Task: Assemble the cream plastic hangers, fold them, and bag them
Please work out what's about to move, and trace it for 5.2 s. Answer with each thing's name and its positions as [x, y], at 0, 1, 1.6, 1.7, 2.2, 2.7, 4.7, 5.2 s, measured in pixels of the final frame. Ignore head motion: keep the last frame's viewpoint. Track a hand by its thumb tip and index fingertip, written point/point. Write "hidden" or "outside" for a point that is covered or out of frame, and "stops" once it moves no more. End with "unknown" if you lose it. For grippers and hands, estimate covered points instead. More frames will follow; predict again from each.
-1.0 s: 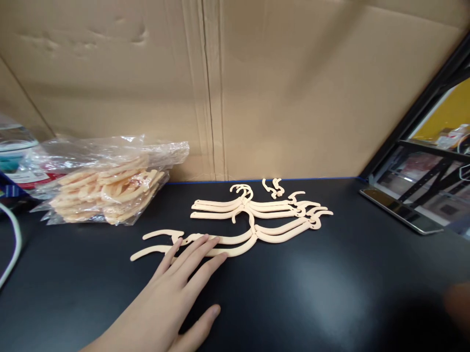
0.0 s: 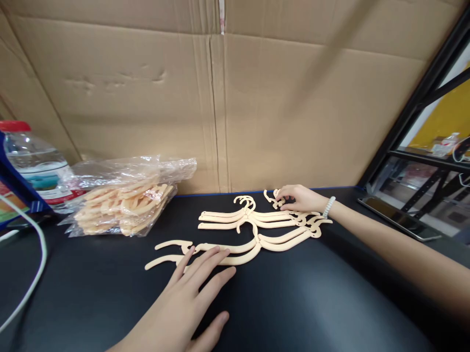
cream plastic hanger: [248, 220] [248, 220] [248, 220] [248, 220] [250, 206] [284, 218] [285, 261] [277, 232]
cream hanger end piece: [279, 202] [233, 257] [200, 272] [200, 272] [192, 268] [180, 245] [181, 249] [167, 261]
left hand: [215, 305]/[238, 275] [233, 305]/[243, 272] [225, 279]/[222, 294] [226, 278]/[223, 293] [221, 279]/[222, 286] [207, 253]/[201, 261] [205, 265]/[195, 272] [206, 257]/[194, 264]
right hand: [280, 207]/[277, 205] [256, 252]/[261, 253] [257, 232]/[254, 235] [266, 224]/[262, 226] [270, 213]/[273, 216] [296, 236]/[288, 226] unknown

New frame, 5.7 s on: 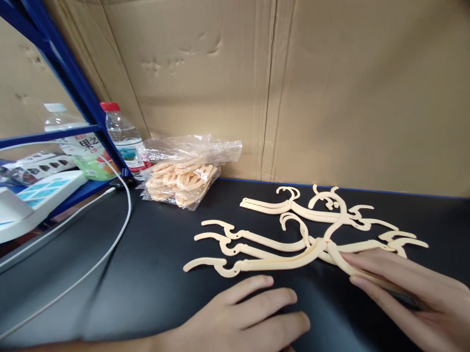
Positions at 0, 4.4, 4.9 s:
cream plastic hanger: [325, 243] [313, 249] [313, 249]
cream hanger end piece: [216, 264] [220, 247] [220, 247]
cream hanger end piece: [335, 197] [240, 265] [238, 260]
right hand: [355, 282]/[343, 257] [274, 321]/[286, 299] [331, 219]/[326, 216]

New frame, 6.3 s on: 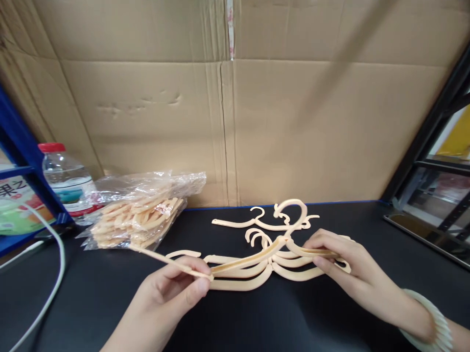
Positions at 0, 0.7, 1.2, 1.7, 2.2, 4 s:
cream plastic hanger: [285, 241] [289, 251] [295, 260] [286, 261] [286, 264] [291, 265]
cream hanger end piece: [180, 266] [182, 252] [190, 256] [193, 261] [189, 262] [181, 264]
left hand: [213, 275]/[207, 279] [202, 264]/[201, 273] [206, 277]/[205, 283] [207, 285]/[201, 298] [209, 285]/[198, 298] [200, 287]/[192, 300]
right hand: [311, 254]/[306, 258] [315, 264]/[307, 257] [317, 266]/[309, 256] [317, 269]/[307, 258] [319, 274]/[308, 264] [327, 276]/[323, 269]

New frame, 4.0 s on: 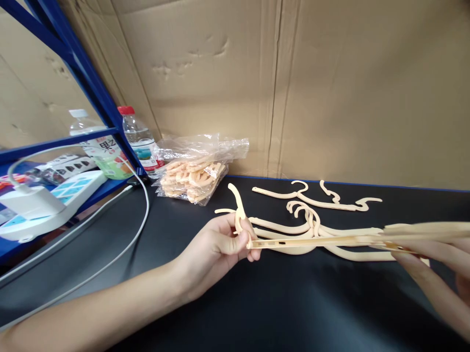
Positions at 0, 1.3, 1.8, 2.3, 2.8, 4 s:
cream plastic hanger: [375, 238] [365, 261] [349, 230] [345, 204] [318, 244] [324, 240]
cream hanger end piece: [240, 213] [225, 208] [220, 216] [238, 211] [230, 245] [230, 237]
left hand: [263, 236]/[251, 245] [250, 238]/[240, 239] [254, 228]/[241, 229] [281, 288]/[292, 290] [280, 313]/[305, 295] [265, 298]/[309, 301]

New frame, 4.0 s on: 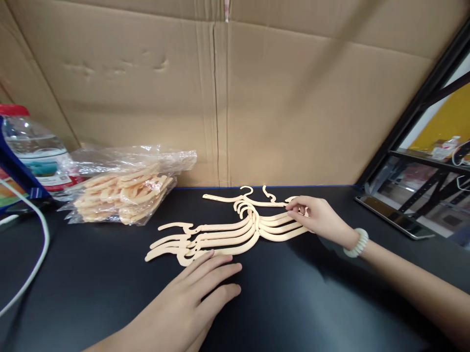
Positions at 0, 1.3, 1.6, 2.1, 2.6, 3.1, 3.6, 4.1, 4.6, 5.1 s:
cream plastic hanger: [245, 198] [245, 198] [245, 198] [245, 198] [245, 198] [246, 195] [278, 203] [282, 223] stops
cream hanger end piece: [269, 195] [267, 191] [248, 245] [211, 281] [201, 257] [197, 252] [193, 248] [185, 238] [177, 235] [166, 231]
left hand: [205, 308]/[244, 295] [213, 316]/[244, 288] [227, 295]/[236, 262] [227, 296]/[226, 272] [209, 258]/[209, 271] [212, 255]/[200, 272] [208, 248]/[206, 262] [208, 248]/[205, 251] [206, 247]/[199, 251] [198, 238]/[192, 241]
right hand: [290, 210]/[288, 212] [268, 194]/[266, 194] [255, 254]/[257, 245] [211, 294]/[232, 290] [244, 217]/[243, 213] [260, 203]/[262, 206] [288, 218]/[286, 212] [292, 238]/[288, 233] stops

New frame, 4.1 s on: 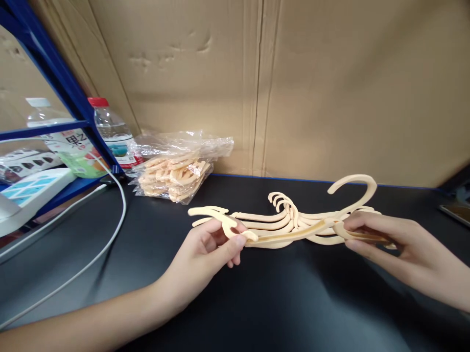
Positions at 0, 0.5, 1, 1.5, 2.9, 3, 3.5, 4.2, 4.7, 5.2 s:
cream plastic hanger: [333, 222] [337, 222] [336, 225] [342, 222] [347, 239] [347, 240] [340, 241] [330, 199] [301, 225] [296, 228]
cream hanger end piece: [225, 221] [219, 217] [211, 212] [216, 217] [225, 219] [225, 220] [217, 217] [220, 205] [216, 250] [213, 237]
left hand: [249, 235]/[244, 238] [246, 234]/[239, 237] [239, 223]/[233, 226] [243, 230]/[243, 234] [247, 240]/[242, 246] [247, 242]/[241, 248] [246, 239]/[231, 243] [254, 258]/[247, 273] [266, 332]/[280, 309] [263, 340]/[282, 280]
right hand: [345, 242]/[339, 235] [345, 244]/[341, 233] [345, 245]/[340, 235] [352, 242]/[348, 229] [358, 252]/[350, 236] [360, 254]/[348, 237] [354, 258]/[345, 244] [346, 241]/[338, 222] [331, 255]/[327, 252] [328, 240]/[312, 221]

